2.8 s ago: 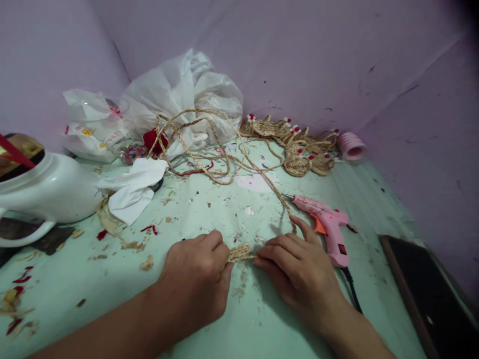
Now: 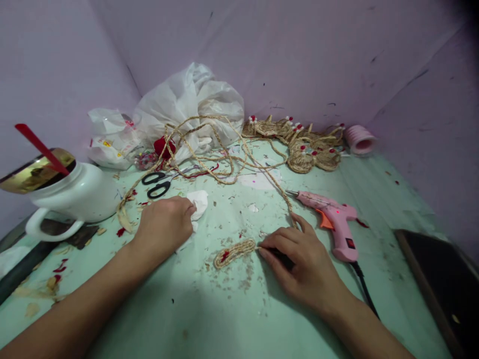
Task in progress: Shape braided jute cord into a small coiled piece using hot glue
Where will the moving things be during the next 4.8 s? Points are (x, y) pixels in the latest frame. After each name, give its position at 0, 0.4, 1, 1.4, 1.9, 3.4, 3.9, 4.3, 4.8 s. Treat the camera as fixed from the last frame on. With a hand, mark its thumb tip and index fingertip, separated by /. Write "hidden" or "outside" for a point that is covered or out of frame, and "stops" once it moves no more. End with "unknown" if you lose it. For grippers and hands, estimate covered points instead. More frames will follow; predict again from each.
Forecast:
braided jute cord with coiled end: (234, 252) (234, 253) (238, 251) (241, 248) (241, 250) (245, 254) (243, 255) (241, 254) (234, 254)
crumpled white tissue: (192, 209) (189, 207) (175, 211) stops
left hand: (191, 208)/(189, 218) (180, 217)/(191, 214) (230, 264)/(232, 247) (233, 259)/(232, 255) (230, 258)/(232, 259) (227, 259)/(240, 255) (229, 258)/(238, 256) (231, 262)/(239, 257) (219, 257)/(227, 245)
right hand: (264, 250)/(258, 251) (264, 250)/(260, 252) (264, 250)/(261, 252) (263, 249)/(260, 251) (263, 252)/(259, 255) (267, 243)/(266, 250) (265, 261)/(256, 263) (250, 263)/(249, 258) (251, 263)/(245, 252)

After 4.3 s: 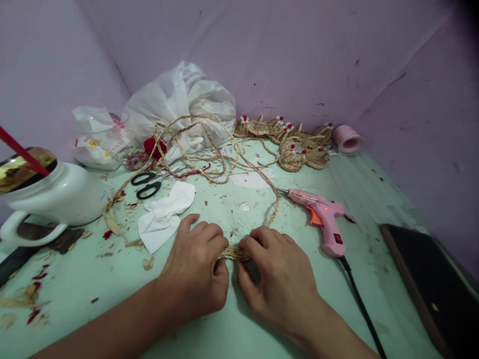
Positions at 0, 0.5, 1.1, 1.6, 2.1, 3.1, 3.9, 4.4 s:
braided jute cord with coiled end: (232, 253) (225, 253) (225, 252) (226, 251) (226, 251) (219, 254) stops
left hand: (222, 262)/(230, 256) (209, 257)/(218, 244) (218, 261)/(221, 258) (220, 261)/(222, 258) (219, 261)/(223, 258) (201, 258)/(209, 251) (212, 264)/(217, 255) (210, 268)/(211, 266)
right hand: (241, 262)/(240, 257) (241, 261)/(236, 251) (230, 259)/(229, 256) stops

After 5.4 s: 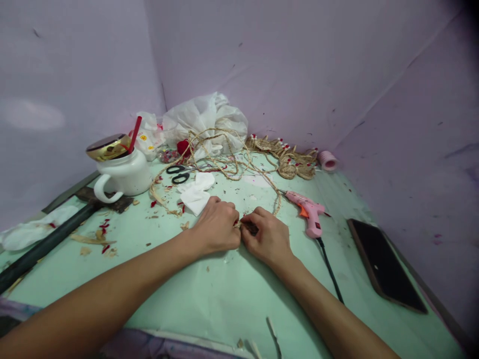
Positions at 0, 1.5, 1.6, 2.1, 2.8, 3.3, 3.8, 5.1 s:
braided jute cord with coiled end: (239, 224) (245, 224) (244, 223) (242, 223) (245, 222) (245, 208) (255, 206) (221, 182)
left hand: (235, 228)/(234, 231) (241, 226)/(238, 230) (240, 225)/(239, 229) (239, 225)/(239, 227) (242, 226)/(241, 228) (240, 210)/(238, 210) (247, 216)/(256, 193) (228, 188)/(226, 190)
right hand: (245, 227)/(242, 225) (248, 228)/(247, 229) (248, 228)/(247, 227) (248, 224)/(246, 224) (249, 224)/(246, 224) (295, 191)/(289, 200) (267, 209)/(267, 208) (310, 208)/(317, 216)

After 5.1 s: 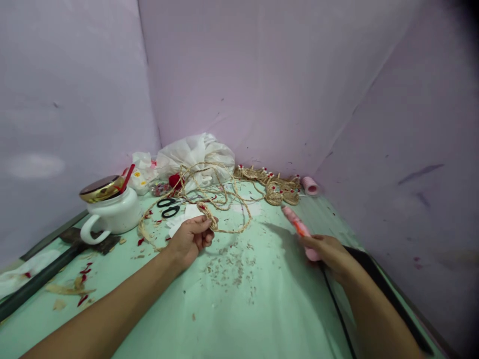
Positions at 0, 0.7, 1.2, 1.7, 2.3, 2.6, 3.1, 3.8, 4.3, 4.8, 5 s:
braided jute cord with coiled end: (208, 216) (209, 217) (210, 219) (212, 218) (212, 219) (213, 220) (215, 223) (219, 227) (221, 230) stops
pink hot glue gun: (301, 229) (276, 232) (271, 238) (265, 241) (265, 240) (266, 239) (267, 238) (269, 236) (271, 236) (276, 233) (275, 234)
left hand: (215, 223)/(213, 224) (216, 224)/(218, 224) (216, 221)/(217, 225) (217, 223)/(220, 225) (218, 223)/(220, 226) (218, 224)/(219, 230) (221, 227)/(224, 231) (224, 231)/(221, 241) (226, 234)/(223, 245) (227, 237)/(224, 248) (226, 238)/(224, 250)
right hand: (296, 238)/(304, 246) (277, 254)/(265, 238) (269, 255)/(262, 244) (264, 257)/(258, 244) (263, 257)/(258, 246) (264, 257)/(259, 248) (266, 255)/(261, 248) (267, 253)/(264, 250) (269, 252)/(266, 248) (271, 250)/(269, 245) (271, 250)/(269, 243)

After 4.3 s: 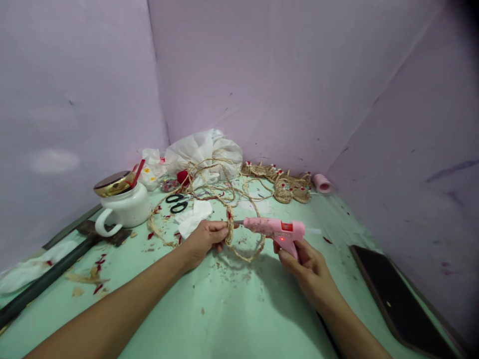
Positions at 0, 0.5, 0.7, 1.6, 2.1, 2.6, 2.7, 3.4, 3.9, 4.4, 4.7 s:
braided jute cord with coiled end: (230, 226) (231, 229) (231, 229) (233, 230) (233, 231) (236, 232) (236, 233) (241, 242) (245, 251) stops
pink hot glue gun: (282, 233) (287, 231) (286, 231) (300, 222) (311, 227) stops
left hand: (235, 230)/(232, 241) (235, 233)/(232, 245) (234, 234)/(232, 246) (236, 236)/(238, 238) (238, 236)/(231, 234) (240, 237)/(233, 236) (240, 237)/(234, 237) (243, 249)/(240, 249) (246, 258)/(246, 257) (248, 257)/(249, 260) (246, 268)/(249, 262)
right hand: (279, 250)/(276, 246) (281, 248)/(279, 243) (281, 248)/(279, 241) (293, 234)/(290, 235) (308, 235)/(311, 232) (251, 276)/(249, 253) (250, 273)/(252, 260) (257, 258)/(256, 258) stops

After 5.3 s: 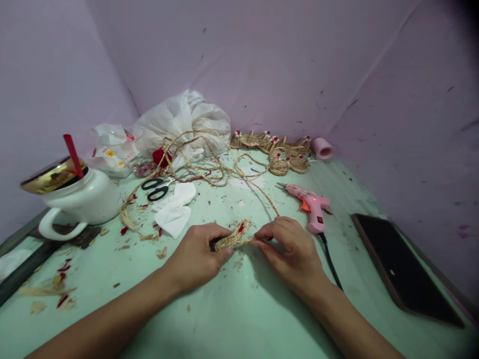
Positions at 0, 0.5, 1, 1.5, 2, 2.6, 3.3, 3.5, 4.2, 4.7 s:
braided jute cord with coiled end: (234, 237) (235, 240) (235, 244) (232, 244) (227, 234) (231, 239) (235, 243) (235, 245) (228, 251) (229, 250)
left hand: (230, 250)/(236, 247) (230, 254)/(237, 252) (226, 258)/(242, 257) (233, 254)/(237, 250) (228, 243)/(228, 246) (229, 248)/(228, 256) (231, 252)/(227, 262) (232, 253)/(226, 264) (227, 257)/(232, 248) (226, 254)/(230, 253)
right hand: (257, 238)/(258, 243) (261, 237)/(256, 244) (254, 243)/(251, 221) (246, 247)/(244, 218) (252, 242)/(251, 245) (255, 238)/(253, 238) (259, 234)/(256, 238) (258, 235)/(256, 238) (238, 254)/(235, 246) (239, 255)/(232, 247)

